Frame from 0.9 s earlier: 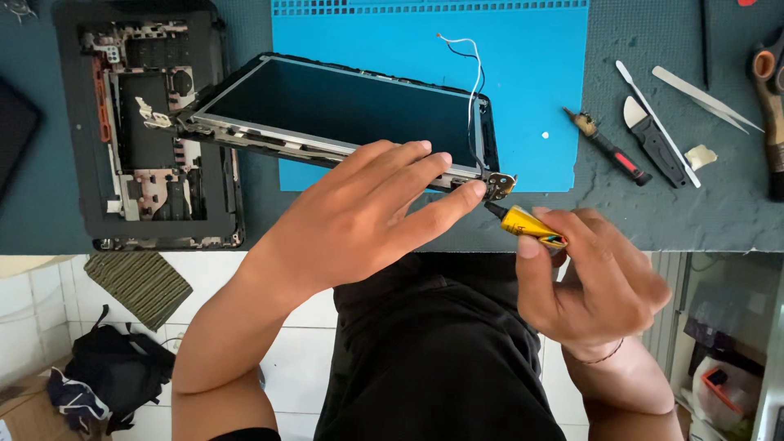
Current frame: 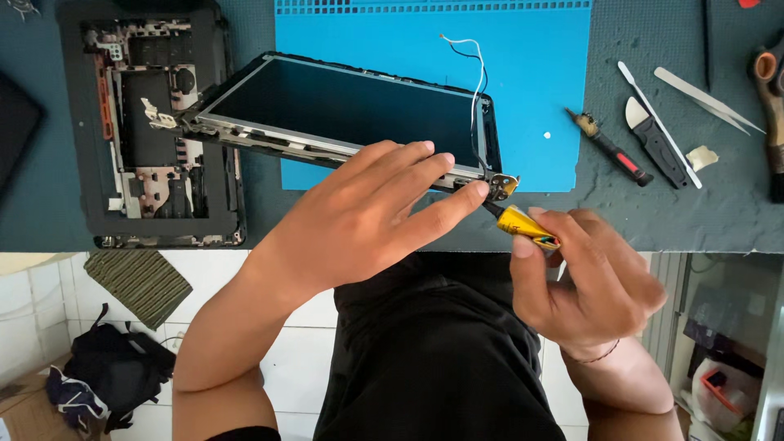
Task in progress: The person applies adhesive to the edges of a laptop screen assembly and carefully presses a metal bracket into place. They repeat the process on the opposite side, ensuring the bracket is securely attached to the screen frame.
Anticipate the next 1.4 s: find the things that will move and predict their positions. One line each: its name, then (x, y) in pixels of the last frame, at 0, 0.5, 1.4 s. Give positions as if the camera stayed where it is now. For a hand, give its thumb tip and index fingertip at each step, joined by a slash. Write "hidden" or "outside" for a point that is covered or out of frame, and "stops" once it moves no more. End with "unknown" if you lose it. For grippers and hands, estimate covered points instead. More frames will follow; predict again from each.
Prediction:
yellow adhesive tube: (522, 225) (510, 226) (624, 211)
left hand: (446, 201)/(475, 190) (449, 200)/(479, 189) (439, 182)/(484, 187)
right hand: (528, 234)/(538, 214) (515, 236)/(527, 214) (617, 223)/(639, 207)

